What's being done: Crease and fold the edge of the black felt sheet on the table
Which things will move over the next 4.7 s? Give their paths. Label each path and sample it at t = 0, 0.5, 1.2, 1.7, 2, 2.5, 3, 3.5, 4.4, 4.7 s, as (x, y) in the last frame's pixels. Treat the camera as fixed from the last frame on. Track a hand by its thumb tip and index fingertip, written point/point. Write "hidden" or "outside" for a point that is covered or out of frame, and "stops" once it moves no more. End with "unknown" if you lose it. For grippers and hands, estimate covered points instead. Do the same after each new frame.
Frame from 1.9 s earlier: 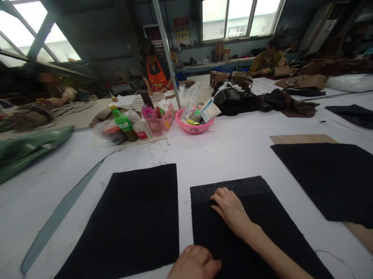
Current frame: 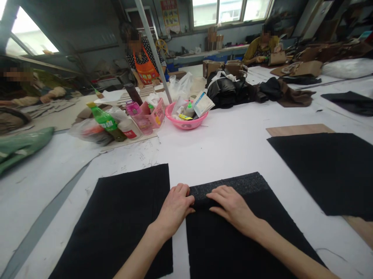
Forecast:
black felt sheet: (239, 240) (236, 232) (233, 227) (232, 225) (231, 223) (231, 222) (231, 223) (231, 223) (236, 231) (236, 229)
left hand: (192, 210)/(191, 207) (194, 212)/(187, 207) (188, 206)/(191, 206) (187, 209)/(191, 211) (186, 209)/(192, 209) (186, 207)/(192, 207) (185, 208)/(191, 207) (186, 209)/(192, 205) (189, 222)/(196, 205) (192, 222)/(199, 204)
right hand: (215, 204)/(210, 196) (204, 202)/(201, 204) (206, 200)/(203, 203) (208, 202)/(199, 205) (207, 202)/(200, 204) (206, 204)/(199, 204) (206, 205)/(199, 204) (206, 203)/(197, 203) (209, 202)/(202, 203) (214, 200)/(207, 201)

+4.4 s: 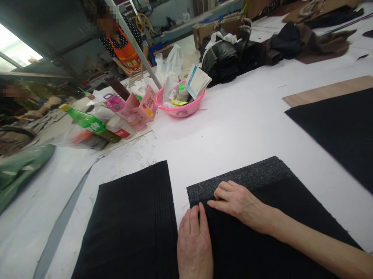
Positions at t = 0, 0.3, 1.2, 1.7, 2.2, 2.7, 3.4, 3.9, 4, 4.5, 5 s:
black felt sheet: (254, 236) (252, 235) (255, 234) (256, 233) (258, 233) (259, 231) (261, 229) (261, 227) (261, 226) (262, 223) (263, 222)
left hand: (196, 226)/(201, 206) (199, 226)/(205, 205) (204, 225)/(212, 201) (208, 223)/(217, 201) (212, 216)/(223, 199) (215, 214)/(230, 196) (224, 207)/(238, 191) (226, 205)/(242, 189) (229, 204)/(244, 189) (233, 201)/(250, 185) (239, 199)/(254, 184)
right hand: (216, 203)/(208, 204) (222, 200)/(213, 201) (236, 194)/(228, 198) (237, 195)/(227, 196) (240, 191)/(233, 194) (251, 187)/(243, 191) (257, 184)/(251, 189) (261, 184)/(254, 188) (261, 184)/(253, 188) (269, 181)/(262, 185) (270, 182)/(262, 184)

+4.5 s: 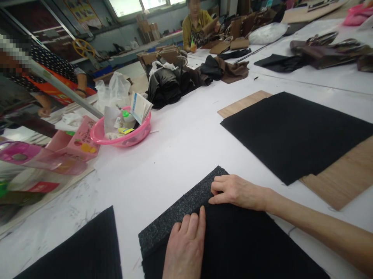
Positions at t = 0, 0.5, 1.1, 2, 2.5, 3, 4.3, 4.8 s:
black felt sheet: (216, 251) (217, 249) (219, 243) hidden hidden (222, 226) (222, 237) (222, 232)
left hand: (190, 234)/(202, 208) (196, 228)/(207, 205) (199, 223)/(212, 200) unknown
right hand: (216, 199)/(212, 204) (216, 199)/(212, 203) (224, 190)/(219, 195) unknown

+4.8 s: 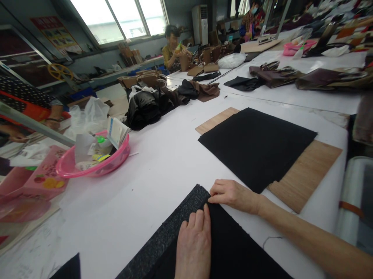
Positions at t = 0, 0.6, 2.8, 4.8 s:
black felt sheet: (203, 262) (202, 274) outside outside
left hand: (197, 229)/(206, 208) (205, 224)/(208, 205) unknown
right hand: (214, 199)/(211, 204) (218, 203)/(211, 203) (199, 225)/(198, 225) (204, 235)/(212, 230)

